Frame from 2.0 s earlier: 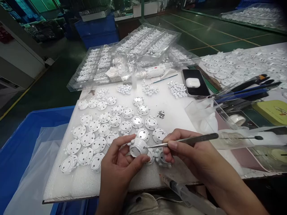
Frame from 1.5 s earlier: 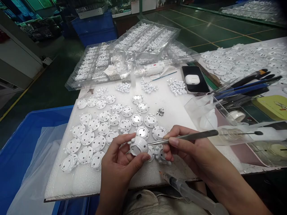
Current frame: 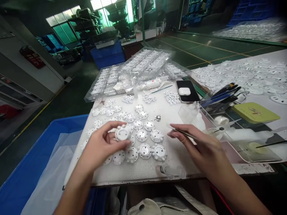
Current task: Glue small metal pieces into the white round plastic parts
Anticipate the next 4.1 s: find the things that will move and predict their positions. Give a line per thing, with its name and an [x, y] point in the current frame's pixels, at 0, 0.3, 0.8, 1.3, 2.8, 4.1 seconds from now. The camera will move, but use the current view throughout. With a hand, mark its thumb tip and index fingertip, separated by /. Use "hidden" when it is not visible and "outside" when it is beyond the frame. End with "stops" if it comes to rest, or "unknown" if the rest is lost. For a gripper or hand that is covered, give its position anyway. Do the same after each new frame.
metal tweezers: [188, 135] [183, 134] [181, 132] stops
glue syringe with orange tip: [171, 171] [171, 171] [171, 171] [168, 175] [196, 163] [194, 186]
white round plastic part: [123, 133] [123, 102] hidden hidden [128, 108] [128, 108]
white round plastic part: [139, 108] [139, 108] [139, 108] [137, 106] [153, 174] [153, 174]
left hand: [132, 140]/[125, 124] [128, 106]/[125, 100] [136, 106]/[134, 101] [138, 110]/[141, 103] [158, 182]/[153, 160] [158, 182]/[155, 161]
right hand: [174, 133]/[172, 126] [172, 132]/[170, 134] [172, 136]/[171, 134] [155, 181]/[150, 160] [223, 144]/[208, 175] [219, 195]/outside

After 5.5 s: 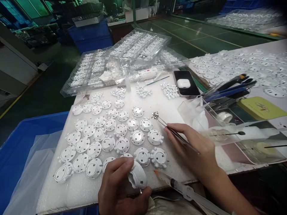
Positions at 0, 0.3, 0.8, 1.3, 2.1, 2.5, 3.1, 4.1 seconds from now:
metal tweezers: [178, 136] [172, 139] [170, 139] [185, 144] [175, 155] [191, 148] [174, 156] [199, 147]
white round plastic part: [137, 176] [138, 176] [139, 175] [136, 167] [137, 159] [139, 160] [144, 166] [127, 102]
small metal piece: hidden hidden hidden [154, 124] [143, 161] [143, 162] hidden hidden
left hand: [145, 180]/[131, 161] [141, 178]/[130, 160] [142, 177]/[132, 161] [140, 171]/[130, 155] [141, 162]/[132, 148] [143, 163]/[134, 149] [148, 167]/[142, 152] [129, 99]/[129, 87]
right hand: [168, 131]/[169, 127] [165, 136]/[165, 132] [165, 136]/[162, 132] [170, 138]/[170, 135] [164, 150]/[169, 159] [183, 145]/[175, 144] [153, 165]/[154, 151] [180, 142]/[179, 140]

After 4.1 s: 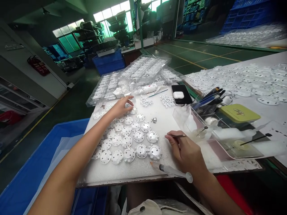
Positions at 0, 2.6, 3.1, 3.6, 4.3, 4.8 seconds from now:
metal tweezers: [177, 136] [172, 138] [172, 138] [172, 138] [172, 137] [169, 130]
white round plastic part: [140, 118] [153, 185] [153, 183] [144, 173] [133, 161] [135, 160]
left hand: [133, 107]/[134, 98] [164, 187]/[164, 176] [163, 185]/[163, 173] [152, 173]/[150, 162] [142, 159]/[138, 150] [142, 157]/[137, 150]

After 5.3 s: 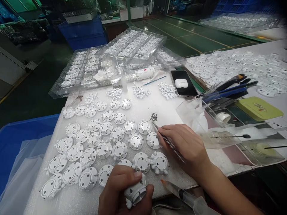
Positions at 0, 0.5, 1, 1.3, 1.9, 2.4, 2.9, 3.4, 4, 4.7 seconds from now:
metal tweezers: [168, 141] [166, 139] [167, 140] [166, 140] [166, 140] [166, 140] [194, 146] [172, 168] [177, 169] [166, 166]
white round plastic part: [135, 192] [136, 192] [136, 192] [136, 191] [136, 191] [136, 191] [132, 180] [135, 175] [135, 176] [140, 179]
small metal piece: hidden hidden hidden hidden hidden hidden [148, 137] [135, 179] [137, 176] hidden
left hand: [144, 176]/[139, 178] [146, 179]/[142, 178] [145, 178]/[141, 177] [146, 179]/[142, 178] [145, 178]/[141, 176] [146, 179]/[140, 177] [142, 173]/[135, 166] [145, 172]/[141, 163] [143, 172]/[143, 162] [151, 175]/[138, 158]
right hand: [160, 136]/[158, 133] [160, 135]/[157, 132] [159, 135]/[157, 131] [159, 136]/[156, 131] [160, 135]/[157, 131] [160, 135]/[157, 131] [168, 141]/[169, 141] [161, 166]/[164, 170] [161, 166]/[165, 170] [146, 175]/[143, 157]

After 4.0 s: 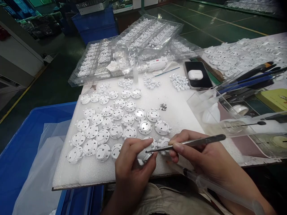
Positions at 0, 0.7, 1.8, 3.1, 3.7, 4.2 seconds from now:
metal tweezers: [186, 144] [176, 139] [213, 143] [208, 131] [211, 146] [211, 146]
glue syringe with orange tip: [197, 180] [197, 180] [197, 180] [197, 180] [240, 211] outside
white round plastic part: [145, 152] [150, 155] [116, 134] [149, 95] stops
white round plastic part: [130, 106] [130, 106] [130, 106] [131, 105] [138, 145] [170, 179]
left hand: [152, 151]/[153, 141] [159, 153]/[149, 137] [128, 135]/[121, 124] [135, 112]/[134, 101] [140, 155]/[144, 138] [165, 185]/[181, 173]
right hand: [170, 144]/[173, 150] [156, 149]/[153, 136] [182, 131]/[175, 123] [196, 131]/[195, 124] outside/[214, 212] unknown

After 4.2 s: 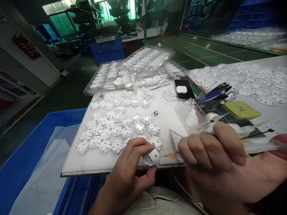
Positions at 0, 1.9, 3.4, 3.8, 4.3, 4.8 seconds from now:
metal tweezers: [177, 134] [177, 134] [162, 125] stops
glue syringe with orange tip: [224, 150] [203, 178] [163, 156] stops
white round plastic part: [151, 156] [145, 153] [134, 138] stops
left hand: [149, 163]/[155, 148] [144, 157]/[148, 144] [132, 139]/[131, 125] stops
right hand: [277, 145]/[221, 161] [194, 208]/[189, 210] [159, 124]/[158, 121] stops

